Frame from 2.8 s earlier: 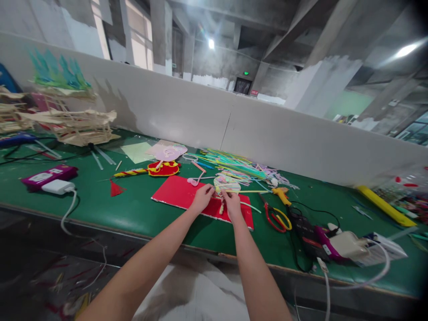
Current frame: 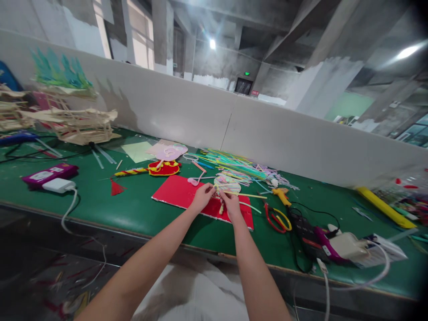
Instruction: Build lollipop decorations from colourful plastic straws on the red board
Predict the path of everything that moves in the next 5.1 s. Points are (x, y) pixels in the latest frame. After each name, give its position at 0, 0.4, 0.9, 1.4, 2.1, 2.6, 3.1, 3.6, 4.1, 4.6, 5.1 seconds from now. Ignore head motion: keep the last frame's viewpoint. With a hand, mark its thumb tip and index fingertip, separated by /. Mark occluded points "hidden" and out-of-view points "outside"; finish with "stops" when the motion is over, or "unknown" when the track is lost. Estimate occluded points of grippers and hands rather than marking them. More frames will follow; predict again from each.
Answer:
pale yellow straw with a coiled end: (231, 193) (231, 193) (228, 185) (230, 185) (229, 189) (226, 184) (228, 188) (228, 188) (224, 184) (229, 187) (228, 186)
left hand: (216, 189)/(216, 191) (215, 188)/(216, 190) (219, 194)/(217, 197) (221, 194)/(219, 197) (216, 189)/(216, 194) (220, 195)/(219, 200) (218, 189)/(217, 194) (216, 190)/(216, 195) (222, 198)/(220, 203) (221, 191)/(219, 194) (219, 193)/(215, 198)

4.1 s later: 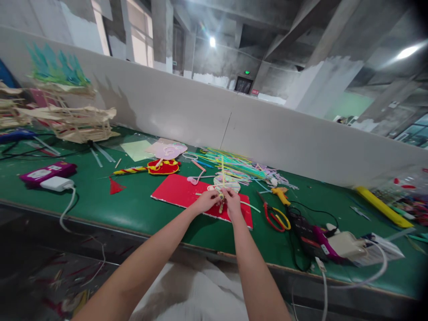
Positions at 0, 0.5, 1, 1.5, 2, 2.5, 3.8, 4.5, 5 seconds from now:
left hand: (222, 198)/(220, 203) (220, 190)/(218, 193) (218, 192)/(215, 197) (221, 196)/(218, 200) stops

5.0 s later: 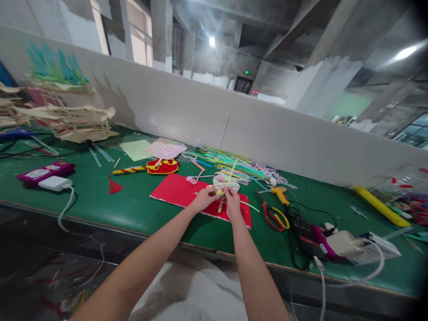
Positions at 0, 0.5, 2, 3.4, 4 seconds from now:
left hand: (219, 197)/(217, 198) (214, 189)/(210, 192) (218, 192)/(215, 194) (217, 193)/(216, 191) (217, 195)/(215, 196)

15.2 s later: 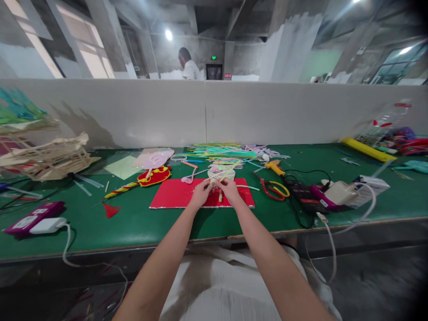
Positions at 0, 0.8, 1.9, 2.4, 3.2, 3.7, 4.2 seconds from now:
left hand: (213, 185)/(214, 189) (210, 184)/(210, 188) (214, 186)/(214, 188) (213, 184)/(213, 186) (208, 181)/(208, 181) (210, 182)/(210, 183) (212, 186)/(212, 188)

